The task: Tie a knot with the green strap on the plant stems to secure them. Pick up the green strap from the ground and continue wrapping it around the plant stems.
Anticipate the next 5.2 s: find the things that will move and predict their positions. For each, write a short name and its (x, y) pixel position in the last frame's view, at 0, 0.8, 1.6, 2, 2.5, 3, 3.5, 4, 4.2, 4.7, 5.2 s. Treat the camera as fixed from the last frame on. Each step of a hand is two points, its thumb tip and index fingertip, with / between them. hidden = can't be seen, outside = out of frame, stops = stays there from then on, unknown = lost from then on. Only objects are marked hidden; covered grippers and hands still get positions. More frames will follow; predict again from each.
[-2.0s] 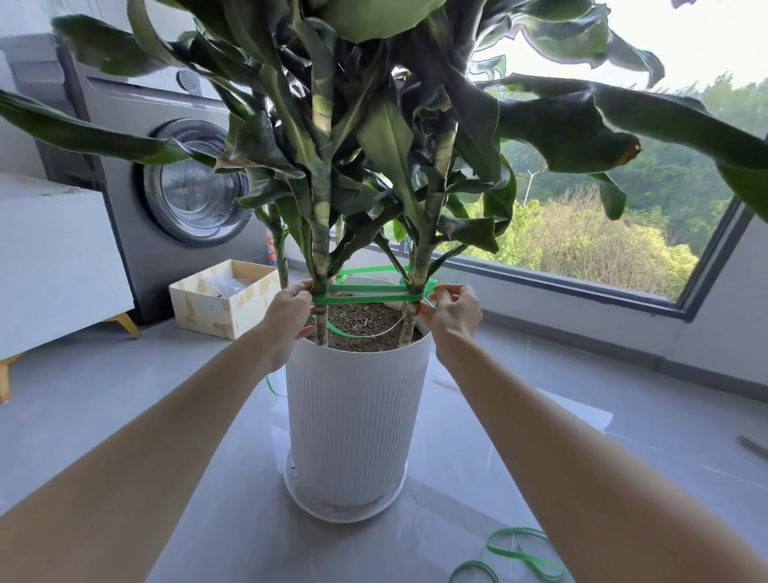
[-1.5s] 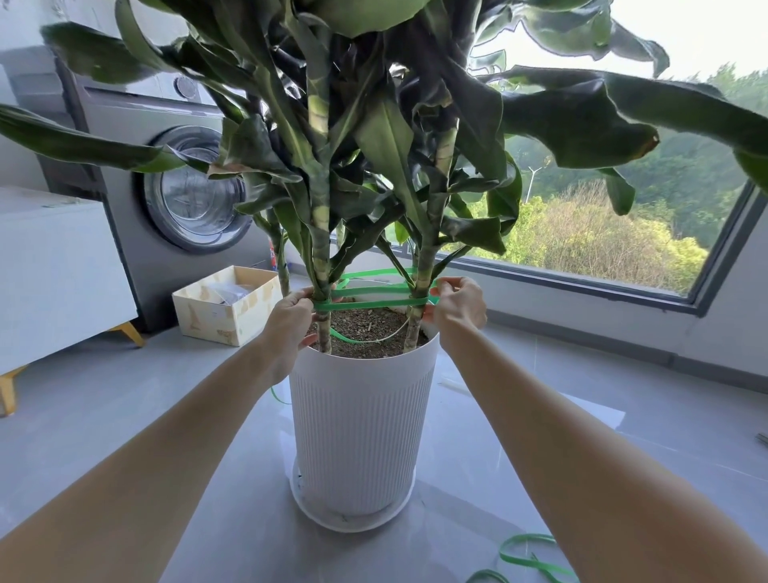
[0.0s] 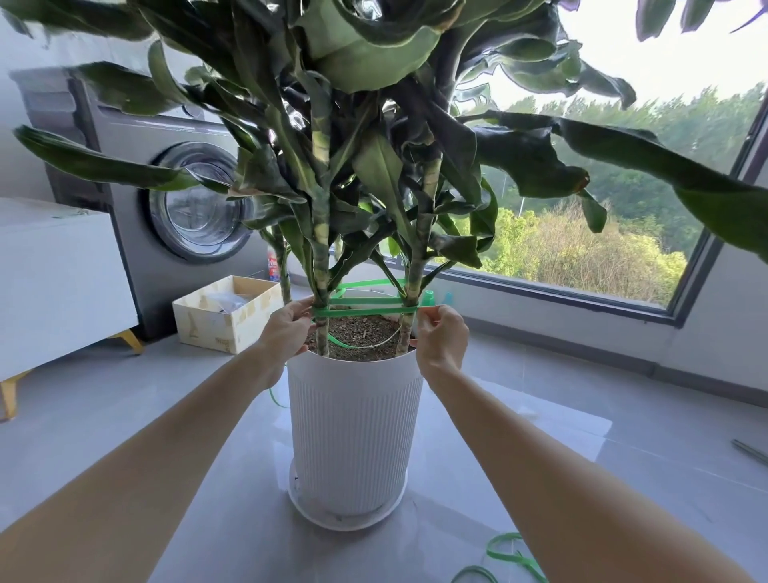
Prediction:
green strap: (366, 310) (369, 311) (384, 307) (382, 306) (359, 307) (345, 308) (365, 312) stops
green strap: (506, 558) (506, 558) (506, 558) (506, 558) (506, 558) (506, 558) (506, 558) (506, 558) (506, 558) (528, 581) (460, 510)
left hand: (307, 317)/(320, 297) (342, 308)/(337, 307) (378, 308)/(368, 310) (371, 299)/(360, 302) (331, 320)/(323, 326) (316, 346)/(324, 350) (334, 385)/(336, 387) (380, 438)/(382, 439) (393, 461)/(396, 463) (393, 468)/(393, 471) (378, 435)/(378, 406)
right hand: (422, 308)/(417, 314) (422, 309)/(418, 309) (414, 300)/(410, 302) (402, 304)/(402, 297) (386, 306)/(391, 297) (365, 304)/(379, 325) (402, 342)/(408, 337) (438, 525)/(433, 527) outside outside (422, 443)/(404, 442)

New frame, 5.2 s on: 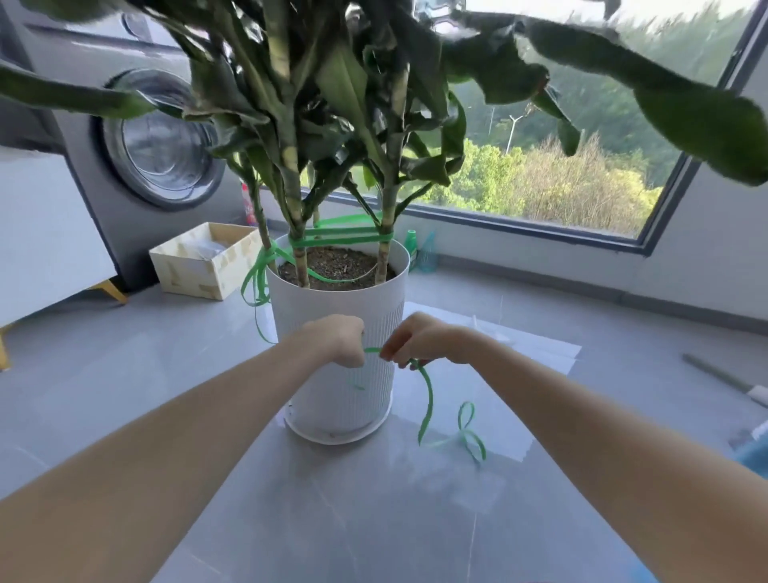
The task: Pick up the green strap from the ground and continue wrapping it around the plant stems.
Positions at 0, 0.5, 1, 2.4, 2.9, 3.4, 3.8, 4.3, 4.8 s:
leafy plant in white ribbed pot: (341, 310) (341, 310) (341, 310) hidden (347, 326) (352, 333) (351, 336) stops
green strap: (428, 403) (462, 385) (521, 380) hidden (492, 397) (487, 400) (492, 402) (486, 395) (465, 387)
left hand: (359, 354)/(359, 330) (368, 307)/(367, 309) (349, 282)/(357, 295) unknown
right hand: (399, 359)/(383, 359) (418, 288)/(417, 281) (473, 290)/(445, 283) unknown

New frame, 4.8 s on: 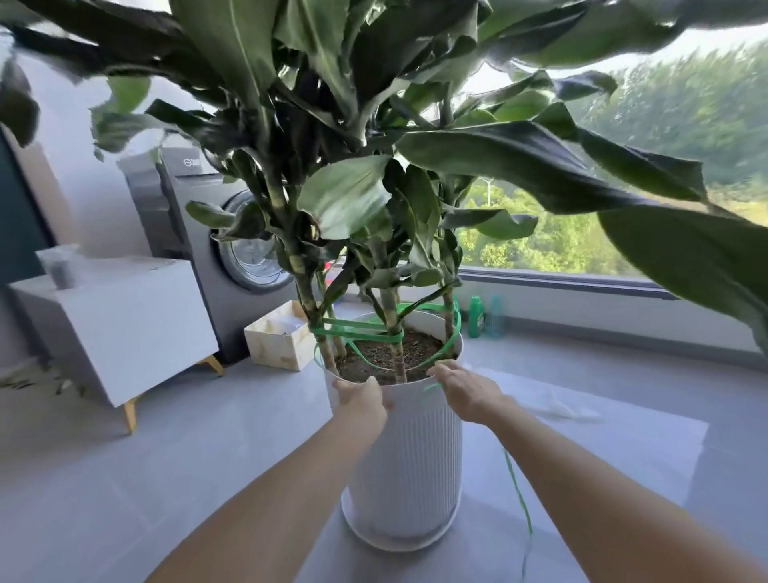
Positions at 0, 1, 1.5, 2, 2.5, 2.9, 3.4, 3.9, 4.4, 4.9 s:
leafy plant in white ribbed pot: (400, 418) (399, 424) (408, 422) (415, 428) (413, 432) stops
green strap: (514, 478) (491, 525) (517, 490) (509, 505) (503, 494) (489, 478) (467, 473) (452, 464) (433, 449) (451, 451)
right hand: (453, 382)/(429, 370) (413, 389)/(410, 388) (438, 392)/(438, 392) (423, 398)/(425, 400) (414, 392)/(427, 407) (456, 347)/(454, 361) (419, 365)/(415, 379) (385, 368)/(393, 352) (367, 342)/(372, 336) (368, 360)/(373, 356)

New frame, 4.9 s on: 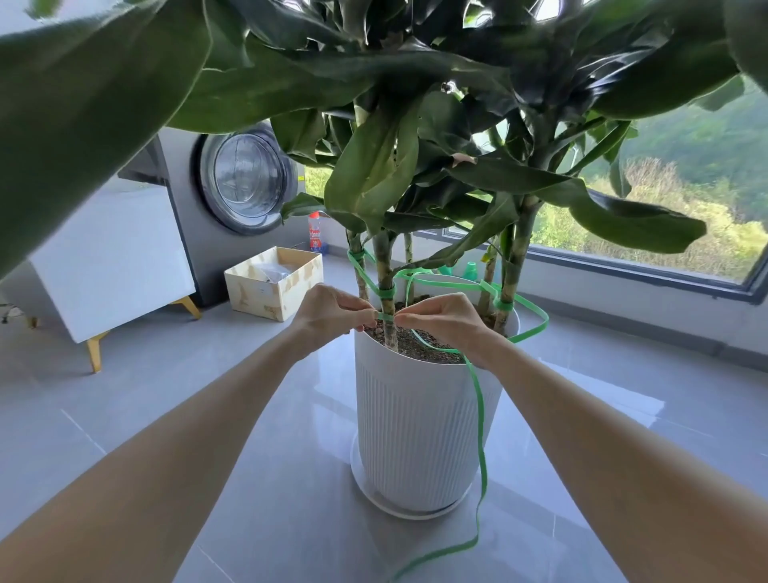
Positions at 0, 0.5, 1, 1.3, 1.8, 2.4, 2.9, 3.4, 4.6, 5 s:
green strap: (481, 421) (462, 421) (458, 423) (465, 425) (466, 425) (466, 428) (474, 428) (474, 427) (489, 443) (397, 442)
left hand: (372, 313)/(373, 311) (382, 299)/(381, 302) (379, 304)/(371, 303) (377, 304)/(372, 299) (385, 321)/(378, 303) (394, 308)/(379, 300) (390, 297)/(379, 297) (394, 288)/(379, 310) (401, 308)/(392, 318) (394, 312)/(398, 317)
right hand: (395, 318)/(398, 314) (407, 293)/(406, 294) (395, 296)/(397, 297) (405, 298)/(404, 301) (407, 299)/(404, 304) (411, 299)/(408, 302) (412, 301)/(409, 304) (411, 303)/(408, 306) (420, 361)/(414, 354) (433, 345)/(430, 338)

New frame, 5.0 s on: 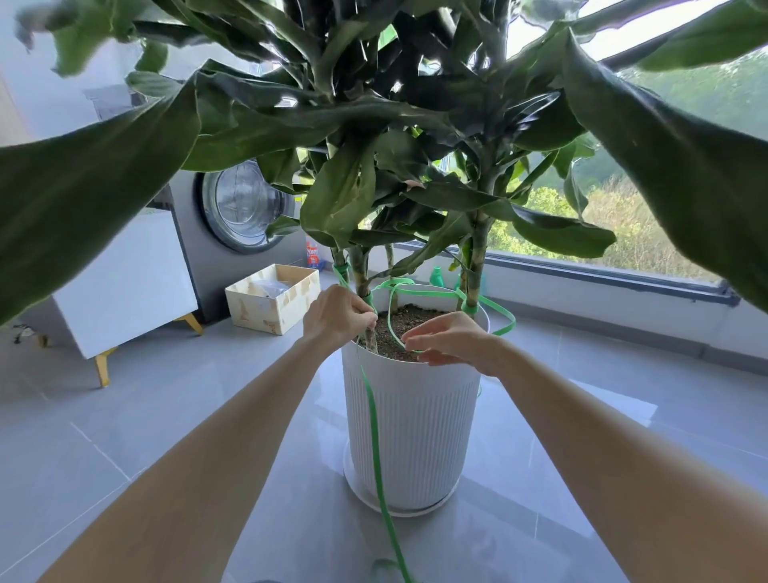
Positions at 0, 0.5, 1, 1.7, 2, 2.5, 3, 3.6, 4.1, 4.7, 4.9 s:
green strap: (374, 433) (352, 424) (352, 422) (356, 425) (349, 428) (329, 425) (339, 422) (325, 415) stops
left hand: (371, 318)/(375, 322) (374, 317)/(374, 321) (373, 317)/(375, 317) (360, 317)/(365, 319) (354, 310)/(357, 308) (354, 310)/(355, 310) (350, 308)/(351, 308) (357, 310)/(353, 305) (362, 305)/(353, 292) (362, 306)/(364, 298) (368, 306)/(370, 298)
right hand: (405, 345)/(403, 340) (379, 293)/(378, 294) (373, 298)/(372, 299) (376, 294)/(377, 300) (376, 299)/(376, 301) (377, 297)/(375, 299) (377, 297)/(374, 300) (387, 299)/(381, 297) (419, 305)/(410, 300) (411, 300)/(405, 296) (403, 288)/(403, 283)

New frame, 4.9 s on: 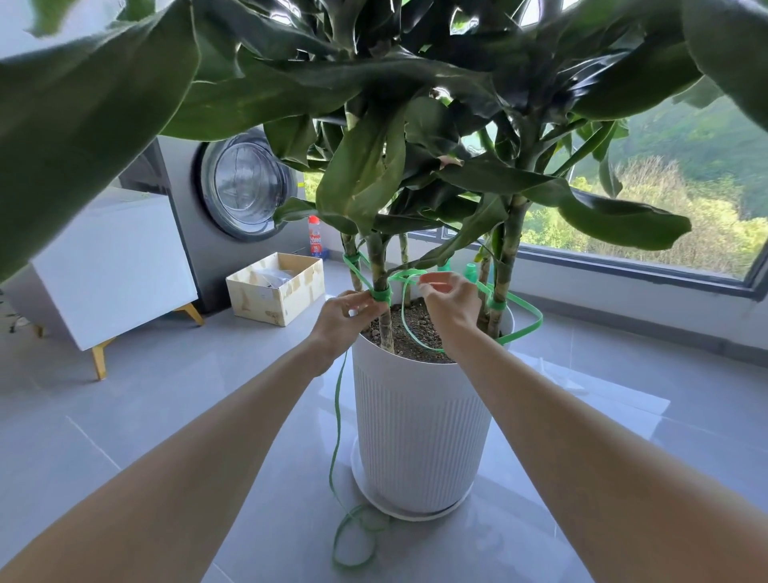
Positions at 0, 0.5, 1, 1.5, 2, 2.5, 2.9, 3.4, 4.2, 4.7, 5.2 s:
green strap: (338, 415) (338, 416) (337, 411) (340, 406) (368, 395) (308, 394) (332, 392) (336, 393) (460, 303) (478, 305) (473, 312)
left hand: (385, 301)/(386, 292) (385, 302)/(388, 292) (384, 302)/(387, 294) (383, 304)/(388, 295) (383, 301)/(386, 292) (383, 302)/(387, 294) (386, 308)/(377, 297) (390, 301)/(378, 294) (438, 295)/(432, 279) (453, 291)/(448, 293) (452, 299)/(451, 302)
right hand: (423, 281)/(422, 275) (397, 292)/(394, 284) (396, 293)/(389, 281) (397, 291)/(392, 290) (404, 297)/(416, 298) (405, 294)/(404, 296) (415, 290)/(409, 281) (406, 300)/(405, 302) (494, 305)/(493, 316) (516, 295)/(515, 302) (496, 289)/(493, 292)

